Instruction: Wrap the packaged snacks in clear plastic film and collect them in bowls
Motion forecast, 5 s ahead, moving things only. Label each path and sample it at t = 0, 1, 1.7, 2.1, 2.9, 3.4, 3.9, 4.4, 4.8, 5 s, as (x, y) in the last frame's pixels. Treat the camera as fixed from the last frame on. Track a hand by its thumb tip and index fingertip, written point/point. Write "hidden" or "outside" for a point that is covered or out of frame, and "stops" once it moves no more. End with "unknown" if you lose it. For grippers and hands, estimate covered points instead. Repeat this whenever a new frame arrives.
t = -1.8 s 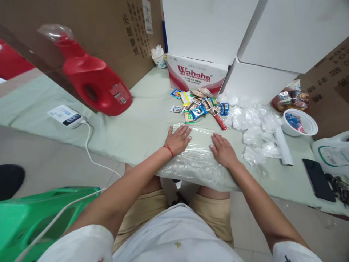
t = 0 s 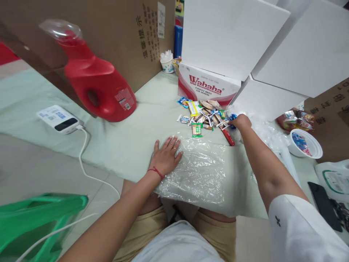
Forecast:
clear plastic film sheet: (194, 169) (193, 173) (190, 175) (193, 173) (194, 157) (195, 155) (187, 159) (185, 159) stops
blue snack packets: (232, 120) (191, 162) (192, 162) (192, 162) (192, 162) (196, 162) (190, 163) (186, 158) stops
left hand: (182, 152)/(182, 140) (182, 152)/(182, 140) (168, 158)/(169, 142) (159, 193)/(164, 191) (169, 153)/(173, 149) (190, 163)/(198, 162) (183, 163)/(191, 165) (168, 149)/(172, 143) (168, 150)/(164, 150) (175, 162)/(168, 163)
right hand: (229, 120)/(237, 121) (194, 169)/(193, 157) (210, 209)/(207, 196) (219, 200)/(213, 199) (219, 157)/(218, 155) (198, 140)/(197, 139) (190, 168)/(182, 156) (194, 167)/(180, 163) (193, 167)/(181, 165) (194, 167)/(181, 167)

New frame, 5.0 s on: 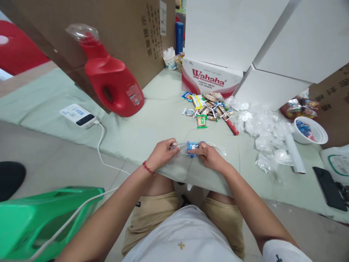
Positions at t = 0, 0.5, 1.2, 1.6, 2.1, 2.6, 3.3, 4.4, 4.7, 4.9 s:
clear plastic film sheet: (192, 148) (204, 145) (210, 143) (230, 153) (337, 134) (317, 134) stops
blue snack packets: (194, 148) (203, 144) (210, 143) (230, 153) (337, 134) (317, 134) stops
clear plastic film sheet: hidden hidden hidden hidden (281, 169) (281, 169) (282, 164) (225, 171) (226, 171) (233, 168)
left hand: (183, 149)/(178, 150) (194, 144)/(200, 144) (208, 146)/(208, 142) (218, 174)/(232, 160) (186, 156)/(189, 153) (187, 156)/(189, 153) (205, 162)/(204, 162) (205, 155)/(200, 157) (224, 162)/(215, 160) (227, 164)/(216, 166)
right hand: (201, 154)/(189, 154) (216, 146)/(209, 143) (212, 146)/(211, 149) (231, 156)/(227, 152) (336, 137)/(333, 134) (326, 137)/(331, 135) (284, 172)/(279, 173) (252, 161)/(248, 167) (256, 162)/(250, 167) (262, 161)/(258, 166)

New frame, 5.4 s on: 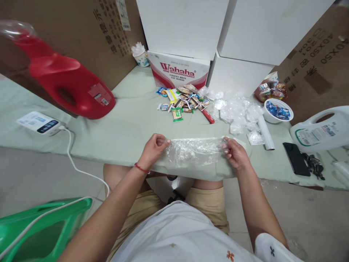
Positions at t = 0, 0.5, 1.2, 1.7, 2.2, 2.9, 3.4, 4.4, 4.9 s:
clear plastic film sheet: (195, 153) (193, 147) (195, 139) (197, 137) (195, 137) (184, 144) (184, 137) (188, 147) (187, 146)
left hand: (170, 140)/(163, 140) (215, 167)/(204, 157) (194, 141)/(190, 144) (186, 140)/(179, 144) (166, 133)/(160, 136) (172, 130)/(168, 126) (168, 162)/(173, 164) (159, 139)/(162, 138) (170, 136)/(170, 130)
right hand: (226, 138)/(225, 140) (234, 137)/(224, 137) (235, 141)/(230, 141) (213, 140)/(215, 122) (231, 129)/(219, 128) (202, 135)/(203, 133) (214, 143)/(218, 143) (220, 164)/(216, 156) (188, 177)/(180, 164)

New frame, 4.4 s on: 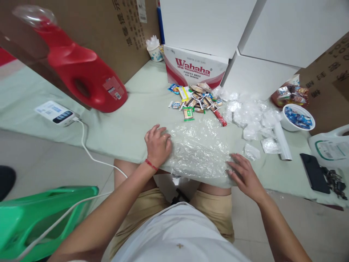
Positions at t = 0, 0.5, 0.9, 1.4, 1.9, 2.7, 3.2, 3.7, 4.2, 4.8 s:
clear plastic film sheet: (198, 149) (197, 149) (193, 155) (196, 150) (193, 148) (188, 151) (192, 153) stops
brown and white snack packet: hidden hidden hidden hidden (210, 99) (201, 129) (197, 140) stops
brown and white snack packet: hidden hidden hidden hidden hidden hidden hidden (211, 107) (216, 109) (198, 135)
left hand: (170, 138)/(172, 138) (180, 136)/(181, 130) (179, 145)/(179, 145) (184, 134)/(188, 127) stops
right hand: (232, 170)/(227, 161) (197, 180)/(190, 166) (216, 155)/(213, 145) (220, 126)/(219, 125) (208, 104)/(210, 96) (202, 134)/(202, 129) (196, 146)/(198, 138) unknown

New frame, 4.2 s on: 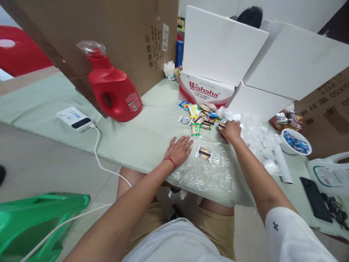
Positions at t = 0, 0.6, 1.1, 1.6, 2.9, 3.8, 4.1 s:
clear plastic film sheet: (206, 168) (206, 168) (206, 168) (206, 168) (206, 168) (211, 154) (208, 149)
brown and white snack packet: (222, 128) (206, 151) (205, 155) (205, 155) (205, 155) hidden hidden
green cracker packet: (196, 130) (196, 130) (196, 130) (194, 129) (206, 152) stops
left hand: (190, 148)/(194, 141) (190, 148)/(193, 140) (182, 145)/(186, 140) (183, 148)/(186, 140) (172, 158)/(177, 151) (187, 147)/(187, 148) (187, 139)/(188, 138)
right hand: (220, 130)/(224, 125) (207, 159)/(209, 149) (227, 155)/(224, 156) (192, 128)/(201, 124) (228, 182)/(224, 182) (234, 157)/(233, 158) (229, 150)/(230, 152)

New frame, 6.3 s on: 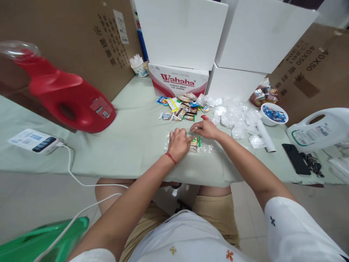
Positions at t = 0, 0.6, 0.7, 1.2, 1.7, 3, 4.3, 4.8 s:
clear plastic film sheet: (195, 143) (185, 145) (182, 145) (184, 147) (189, 146) (191, 148) (239, 149) hidden
green cracker packet: (194, 143) (189, 143) (189, 144) (189, 143) (192, 143) (191, 149) (239, 149) hidden
left hand: (191, 140)/(192, 140) (177, 143)/(181, 144) (162, 137)/(167, 137) (175, 150)/(171, 148) (187, 138)/(189, 141) (195, 145)/(188, 145) (204, 154)/(202, 150) (181, 154)/(180, 152)
right hand: (194, 131)/(190, 131) (192, 149)/(185, 145) (192, 148)/(185, 147) (192, 150)/(186, 147) (193, 151)/(187, 147) (194, 147)/(190, 142) (238, 152)/(245, 143) unknown

